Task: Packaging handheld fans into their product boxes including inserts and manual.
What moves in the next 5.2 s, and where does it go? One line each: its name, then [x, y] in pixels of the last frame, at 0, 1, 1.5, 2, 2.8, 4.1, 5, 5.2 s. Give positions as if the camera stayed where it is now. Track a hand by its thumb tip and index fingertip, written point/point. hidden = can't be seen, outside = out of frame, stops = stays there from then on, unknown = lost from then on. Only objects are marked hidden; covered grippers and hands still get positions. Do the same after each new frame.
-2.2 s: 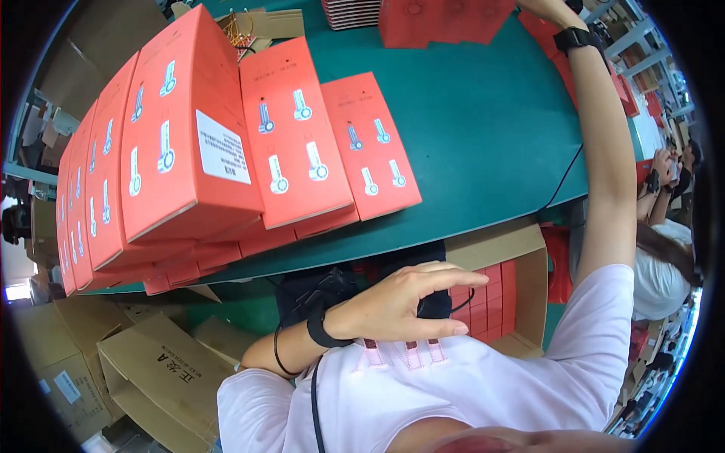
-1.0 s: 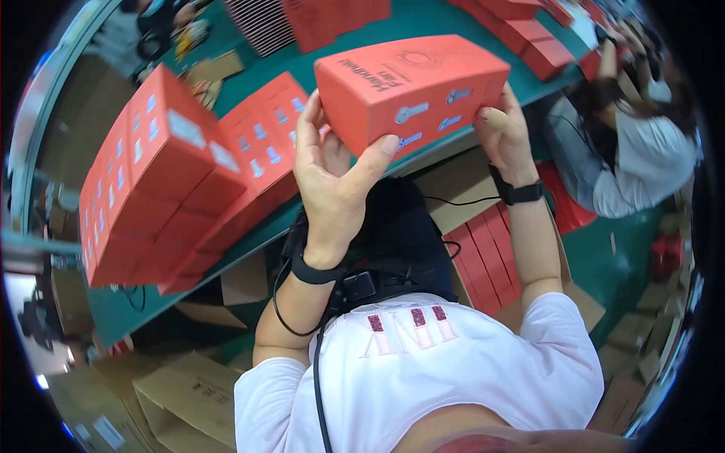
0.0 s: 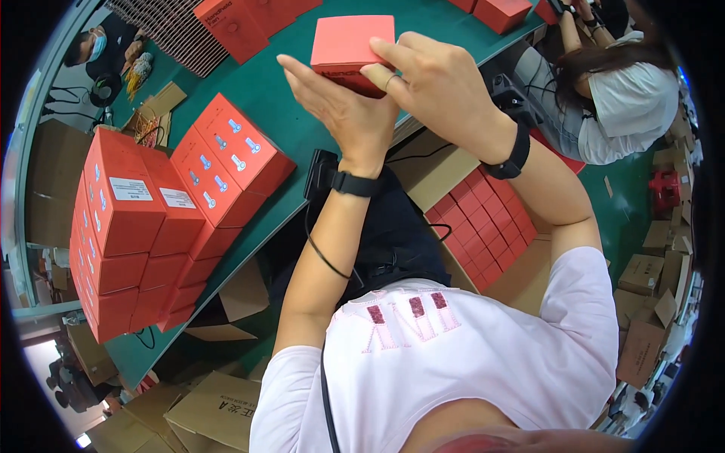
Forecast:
red Handheld Fan box: [352, 54] [376, 118] [381, 121] [374, 137] [370, 146] [372, 134] [365, 152] [369, 153]
left hand: [400, 75]/[290, 54] [424, 157]/[449, 94] [412, 156]/[438, 101] [408, 174]/[435, 117] [399, 190]/[424, 131] [400, 173]/[411, 97] [386, 189]/[411, 125] [383, 191]/[411, 126]
right hand: [372, 75]/[376, 49] [432, 131]/[424, 111] [430, 130]/[420, 108] [432, 147]/[414, 130] [416, 159]/[403, 142] [410, 158]/[405, 129] [405, 172]/[399, 156] [407, 176]/[402, 154]

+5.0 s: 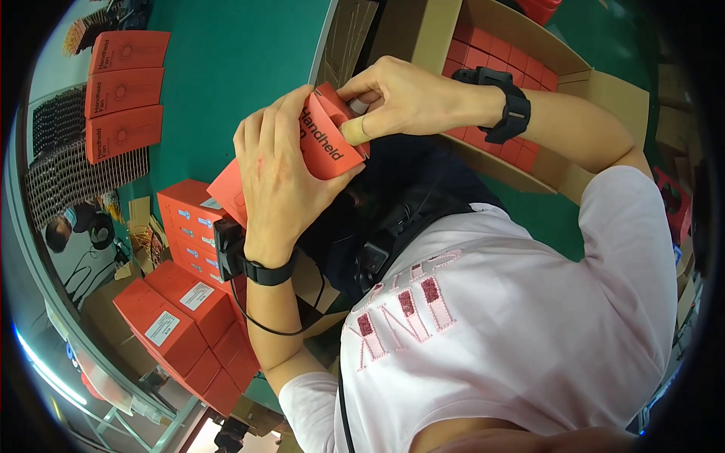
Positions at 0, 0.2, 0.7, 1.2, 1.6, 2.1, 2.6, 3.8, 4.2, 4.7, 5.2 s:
red Handheld Fan box: [292, 149] [295, 148] [298, 154] [281, 145] [231, 101] [210, 129] [201, 135] [403, 260] [413, 266] [404, 262] [398, 261]
left hand: [345, 162]/[309, 89] [344, 166]/[309, 91] [344, 165]/[276, 103] [334, 153]/[246, 97] [313, 87]/[170, 125] [307, 98]/[146, 135] [290, 99]/[144, 93] [416, 274]/[375, 207] [425, 284]/[391, 213] [423, 283]/[381, 214] [418, 282]/[370, 215]
right hand: [345, 138]/[338, 112] [349, 143]/[338, 110] [334, 142]/[292, 106] [307, 121]/[264, 58] [215, 137]/[191, 55] [230, 136]/[162, 99] [182, 136]/[167, 94] [398, 235]/[385, 199] [414, 242]/[397, 220] [415, 248]/[396, 215] [420, 259]/[396, 215]

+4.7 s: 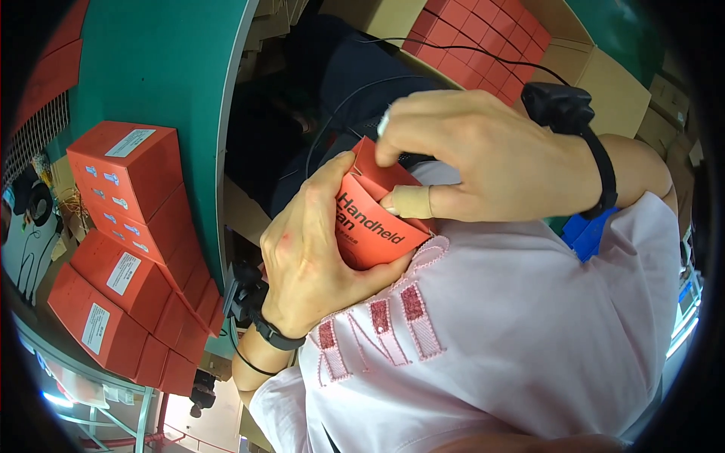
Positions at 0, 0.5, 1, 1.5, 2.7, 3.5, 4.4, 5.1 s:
red Handheld Fan box: [376, 213] [368, 209] [358, 206] hidden hidden [99, 38] hidden hidden
grey fan in white sleeve: hidden hidden hidden hidden hidden outside hidden [116, 158]
clear plastic tray insert: hidden hidden [368, 196] [38, 164] hidden hidden hidden hidden
left hand: [401, 243]/[354, 150] [395, 241]/[338, 151] [381, 244]/[322, 142] unknown
right hand: [404, 205]/[377, 153] [406, 216]/[370, 151] [423, 145]/[403, 153] unknown

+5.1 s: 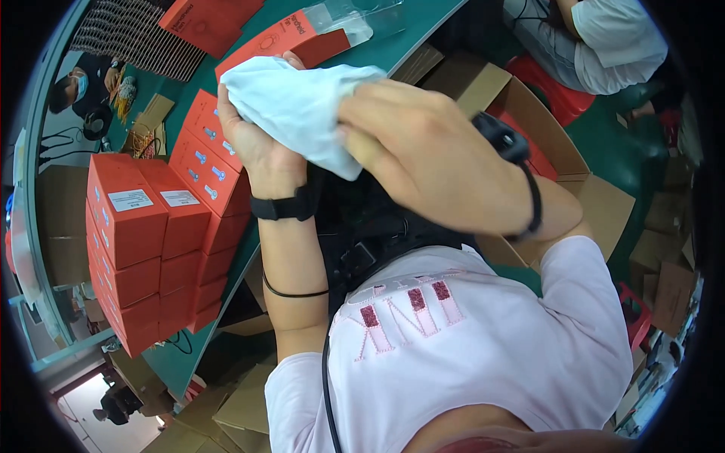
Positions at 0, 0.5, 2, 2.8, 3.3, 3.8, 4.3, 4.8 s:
grey fan in white sleeve: [304, 108] [313, 101] [317, 90] [297, 76] [415, 11] outside outside outside
clear plastic tray insert: [357, 16] [357, 16] [357, 16] [357, 16] [357, 16] [357, 16] [357, 16] outside
left hand: [218, 83]/[266, 55] [201, 79]/[236, 51] [248, 71]/[282, 53] [235, 76]/[263, 51] [455, 52]/[452, 45] [439, 171]/[445, 139] [386, 90]/[336, 12] [307, 66]/[283, 12]
right hand: [358, 144]/[330, 118] [375, 130]/[362, 128] [390, 133]/[370, 114] [382, 130]/[377, 90] [432, 48]/outside outside outside outside

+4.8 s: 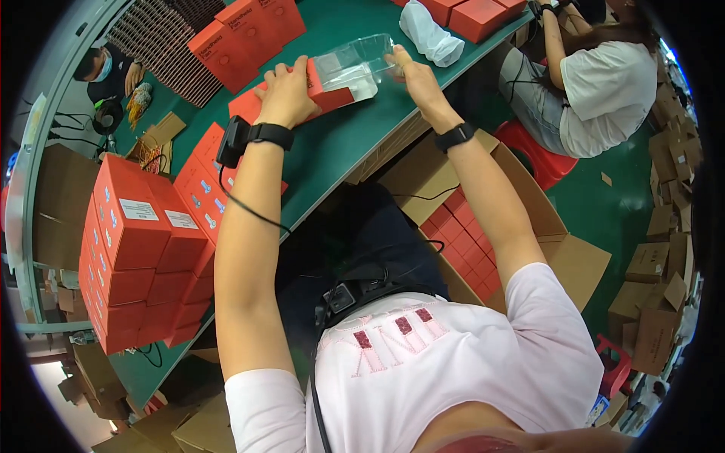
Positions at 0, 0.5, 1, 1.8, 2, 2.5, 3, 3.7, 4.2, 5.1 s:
red Handheld Fan box: [289, 97] [348, 86] [334, 94] [329, 95] [328, 96] [310, 88] [308, 86] [208, 48] [145, 122] [326, 259]
clear plastic tray insert: [355, 65] outside outside [273, 54] hidden hidden hidden hidden hidden hidden
left hand: [315, 116]/[303, 60] [359, 83]/[330, 32] [337, 72]/[284, 29] [325, 61]/[296, 32] [325, 63]/[314, 50] [363, 103]/[293, 79] [364, 102]/[298, 80] [375, 204]/[353, 171] [352, 235]/[324, 196] [370, 271]/[368, 214]
right hand: [396, 48]/[386, 58] outside outside [341, 32]/outside [333, 34]/[327, 11] [315, 78]/[308, 47] [313, 90]/[299, 66] outside [169, 97]/[160, 37] [370, 257]/[357, 216]

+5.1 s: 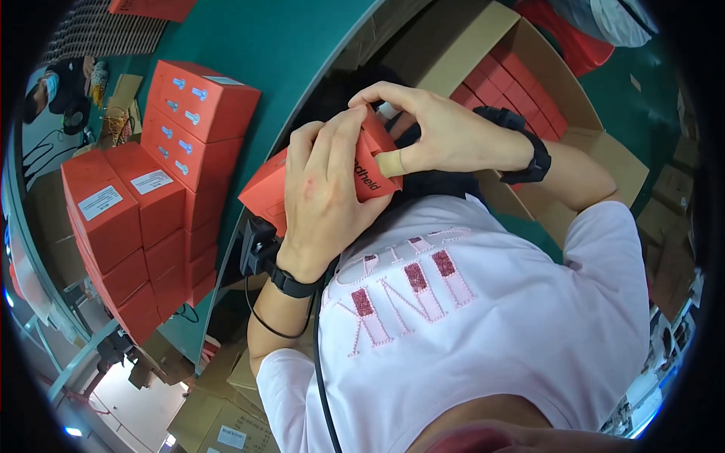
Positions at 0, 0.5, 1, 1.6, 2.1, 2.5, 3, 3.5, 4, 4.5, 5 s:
red Handheld Fan box: [323, 176] [341, 177] [348, 183] [32, 140] [105, 135] [97, 139] stops
red Handheld Fan box: [202, 96] [202, 96] [202, 96] [202, 96] [202, 96] [202, 96] [221, 82] [238, 13] [279, 13] [266, 46] [301, 70]
left hand: [383, 177]/[366, 108] [392, 194]/[371, 120] [375, 221]/[329, 133] [304, 262]/[287, 186] [271, 249]/[266, 186] [289, 260]/[268, 182] [273, 159]/[265, 139] [311, 76]/[197, 60] [333, 46]/outside [354, 32]/outside [383, 84]/[373, 20]
right hand: [380, 163]/[354, 111] [401, 167]/[372, 119] [453, 105]/[395, 49] unknown

